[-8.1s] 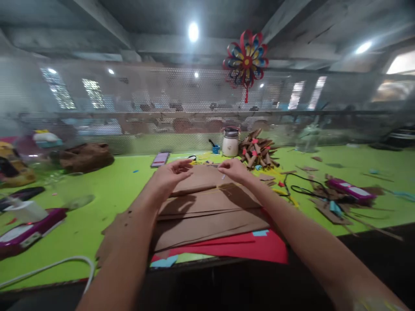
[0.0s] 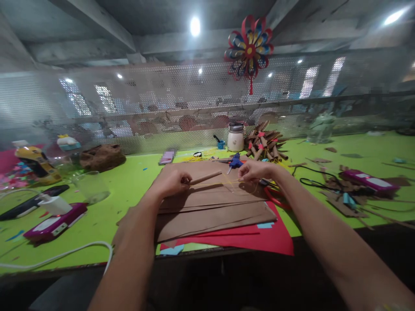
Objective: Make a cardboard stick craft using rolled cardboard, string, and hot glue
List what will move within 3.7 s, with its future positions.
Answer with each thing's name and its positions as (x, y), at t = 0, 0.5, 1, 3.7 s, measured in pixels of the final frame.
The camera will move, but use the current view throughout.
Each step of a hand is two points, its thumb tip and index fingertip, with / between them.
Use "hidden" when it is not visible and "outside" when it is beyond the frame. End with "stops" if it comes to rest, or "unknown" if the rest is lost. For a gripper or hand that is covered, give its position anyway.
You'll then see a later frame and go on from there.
right hand: (241, 183)/(244, 182) (242, 179)/(250, 180) (246, 174)/(244, 175) (295, 158)/(298, 165)

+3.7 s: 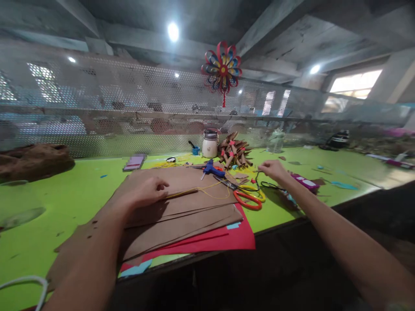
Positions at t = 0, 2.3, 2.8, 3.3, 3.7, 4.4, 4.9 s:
right hand: (258, 166)/(260, 172) (239, 160)/(236, 158) (251, 156)/(248, 154) (249, 156)/(247, 155) (245, 158)/(242, 158) (242, 161)/(241, 161) unknown

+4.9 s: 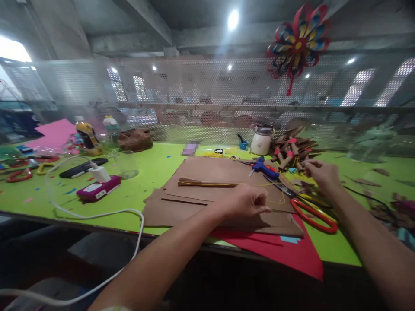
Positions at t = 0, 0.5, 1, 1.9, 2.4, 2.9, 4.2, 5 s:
stack of brown and colored sheets: (211, 195) (211, 195) (211, 195) (211, 195) (211, 195) (220, 191) (226, 192) (225, 190)
left hand: (272, 212)/(259, 209) (270, 195)/(263, 202) (220, 145)/(221, 143) (259, 195)/(253, 200) (256, 201)/(254, 204) (242, 224)/(244, 202) unknown

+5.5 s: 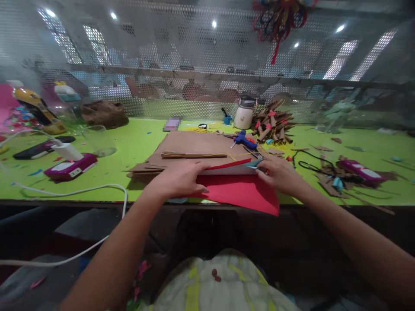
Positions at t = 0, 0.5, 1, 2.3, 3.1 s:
stack of brown and colored sheets: (202, 162) (209, 164) (214, 161) stops
small brown cardboard piece: hidden hidden hidden (224, 170) (232, 194)
left hand: (205, 185)/(207, 171) (203, 171)/(201, 173) (210, 177)/(210, 177) (202, 162)/(205, 166) (205, 167)/(206, 170)
right hand: (259, 172)/(259, 173) (272, 195)/(271, 201) (268, 159)/(265, 163) (235, 176)/(234, 180) (247, 197)/(244, 198)

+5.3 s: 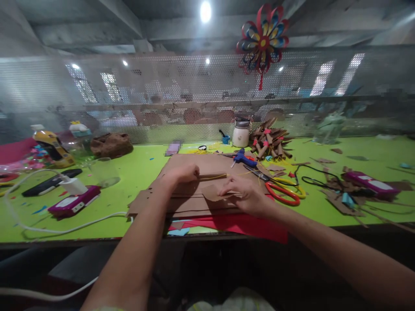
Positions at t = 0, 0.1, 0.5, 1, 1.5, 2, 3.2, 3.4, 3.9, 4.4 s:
small brown cardboard piece: (213, 193) (213, 190) (213, 189) (213, 190) (213, 180) (215, 177) (212, 180) (212, 181) (215, 196) (213, 194)
right hand: (228, 197)/(221, 198) (225, 194)/(220, 194) (221, 191)/(216, 195) (221, 191)/(215, 195) (219, 181)/(215, 184) (217, 179)/(221, 182) (222, 183)/(222, 186) (221, 184)/(219, 185) (230, 197)/(222, 195) (219, 194)/(219, 198)

